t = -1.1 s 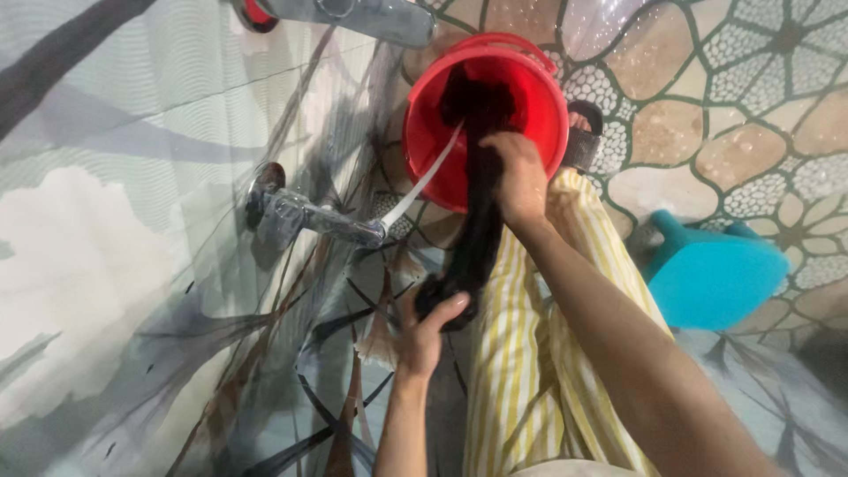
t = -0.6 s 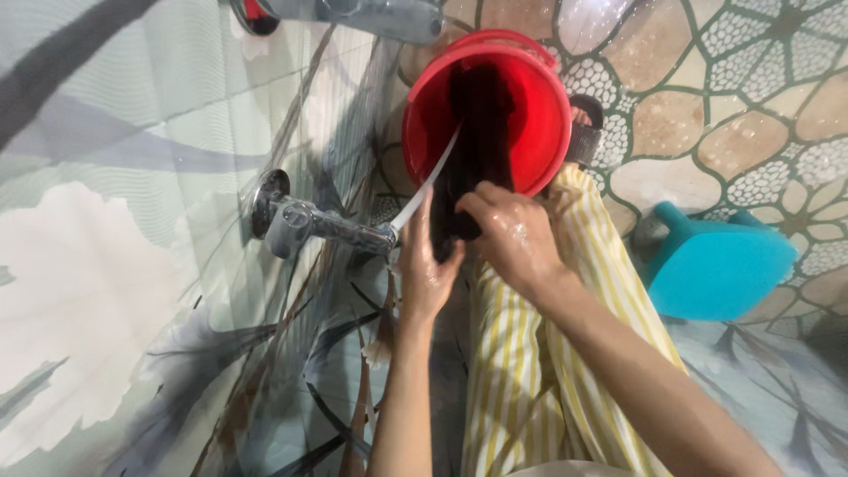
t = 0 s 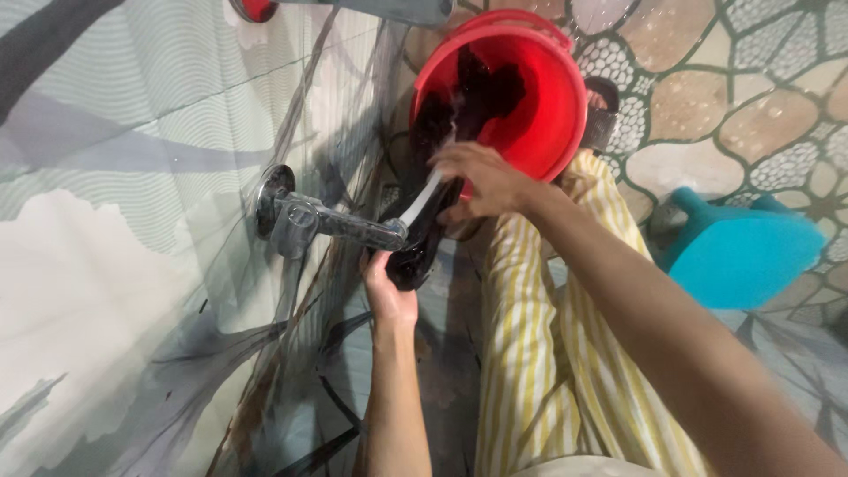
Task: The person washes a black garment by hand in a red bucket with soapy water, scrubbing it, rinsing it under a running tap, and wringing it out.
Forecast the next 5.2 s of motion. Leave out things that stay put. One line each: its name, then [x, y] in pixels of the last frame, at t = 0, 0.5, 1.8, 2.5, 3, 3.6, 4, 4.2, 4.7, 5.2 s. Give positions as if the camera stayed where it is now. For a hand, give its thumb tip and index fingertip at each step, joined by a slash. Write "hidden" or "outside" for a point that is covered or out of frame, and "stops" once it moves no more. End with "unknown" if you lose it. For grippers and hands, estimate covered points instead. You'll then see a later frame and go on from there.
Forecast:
black garment: [437, 159] [463, 143] [464, 167] [511, 164] [532, 149] [476, 133] [475, 138] [473, 140] [463, 135] [485, 148]
left hand: [391, 245]/[385, 230] [441, 220]/[406, 191] [446, 235]/[442, 217] [445, 170]/[431, 148] [451, 172]/[444, 168] [448, 216]/[432, 191] [385, 177]/[380, 170] [390, 176]/[393, 163] [431, 181]/[423, 165] [463, 172]/[449, 155]
right hand: [451, 215]/[435, 173] [414, 215]/[402, 192] [484, 212]/[459, 171] [628, 293]/[610, 285] [612, 289]/[597, 280] [485, 215]/[469, 173] [482, 216]/[480, 199] [481, 217]/[466, 192] [473, 165]/[463, 140] [479, 238]/[476, 228]

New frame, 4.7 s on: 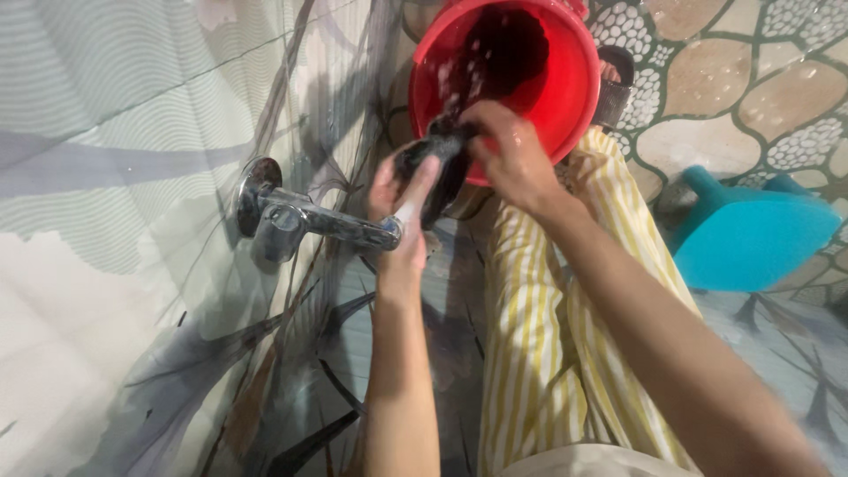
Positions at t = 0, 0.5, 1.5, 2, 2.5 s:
black garment: [464, 113] [488, 128] [505, 155] [477, 141] hidden
left hand: [428, 164]/[420, 146] [464, 152]/[449, 133] [502, 263]/[489, 209] [558, 213]/[546, 185] [461, 259]/[464, 221]
right hand: [474, 146]/[465, 118] [479, 231]/[476, 219] [537, 155]/[518, 140] [567, 214]/[562, 153] unknown

